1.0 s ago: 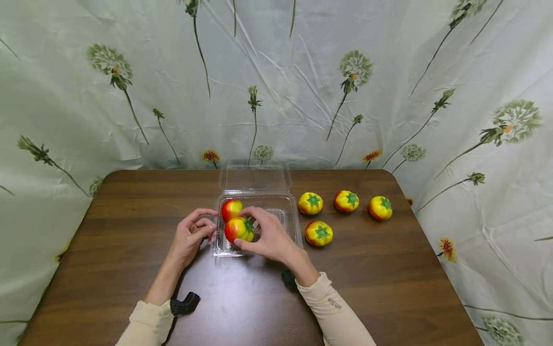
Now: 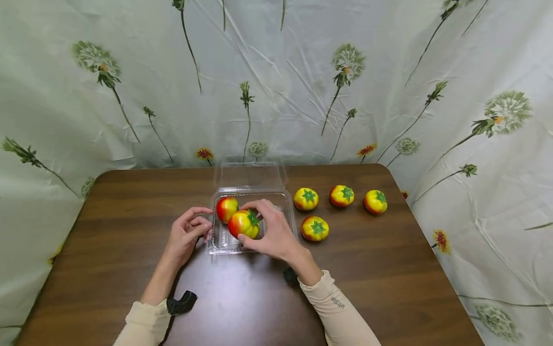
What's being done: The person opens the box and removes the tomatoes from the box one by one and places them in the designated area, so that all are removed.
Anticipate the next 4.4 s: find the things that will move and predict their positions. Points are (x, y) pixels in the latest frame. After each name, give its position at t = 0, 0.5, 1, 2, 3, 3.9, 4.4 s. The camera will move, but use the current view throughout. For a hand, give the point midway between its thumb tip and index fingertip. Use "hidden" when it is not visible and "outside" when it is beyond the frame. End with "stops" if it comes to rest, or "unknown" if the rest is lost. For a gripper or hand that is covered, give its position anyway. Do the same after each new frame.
red and yellow tomato: (245, 225) (255, 218) (281, 212) (340, 215) (352, 223) stops
right hand: (237, 224) (249, 217) (275, 212) (337, 214) (349, 223) (346, 219) (344, 211)

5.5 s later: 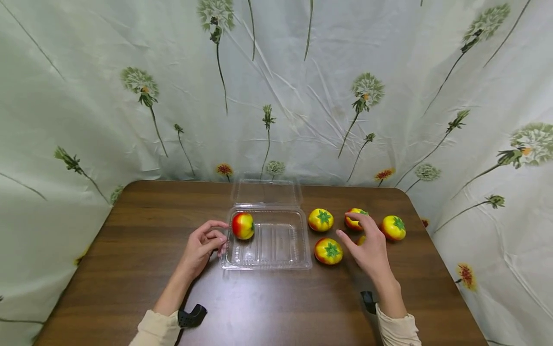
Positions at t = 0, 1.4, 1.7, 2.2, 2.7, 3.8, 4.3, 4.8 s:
right hand: (341, 225) (280, 214) (266, 215) (253, 216) (246, 221) (237, 232) (238, 229) (238, 227)

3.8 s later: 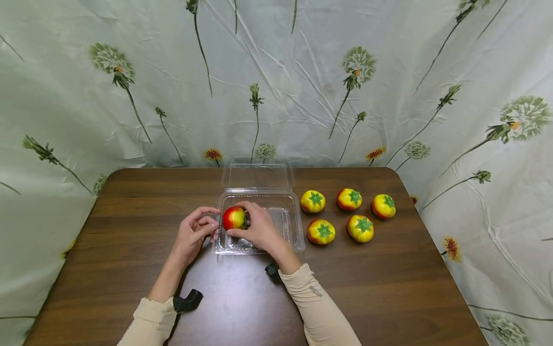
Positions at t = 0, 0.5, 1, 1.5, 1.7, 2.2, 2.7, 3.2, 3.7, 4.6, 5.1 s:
red and yellow tomato: (235, 219) (237, 217) (238, 215) (240, 212) (239, 212) (244, 213) (261, 207) (286, 202) (318, 199) (365, 204) (377, 209)
right hand: (228, 220) (229, 216) (228, 214) (231, 212) (231, 213) (236, 213) (254, 208) (280, 202) (313, 198) (361, 202) (373, 207)

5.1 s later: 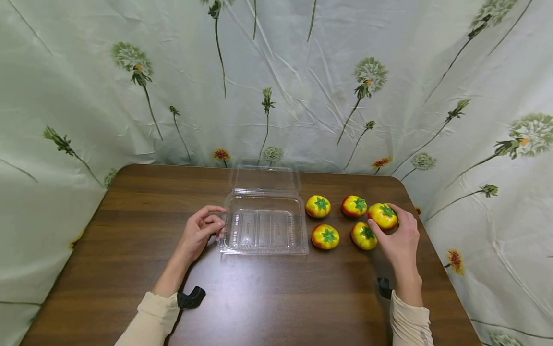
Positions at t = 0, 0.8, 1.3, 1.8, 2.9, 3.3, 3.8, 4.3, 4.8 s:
red and yellow tomato: (383, 216) (409, 228) (406, 234) (400, 238) (401, 242) stops
right hand: (380, 214) (405, 225) (404, 232) (399, 236) (396, 232) (399, 227) (392, 221) (373, 220) (358, 220)

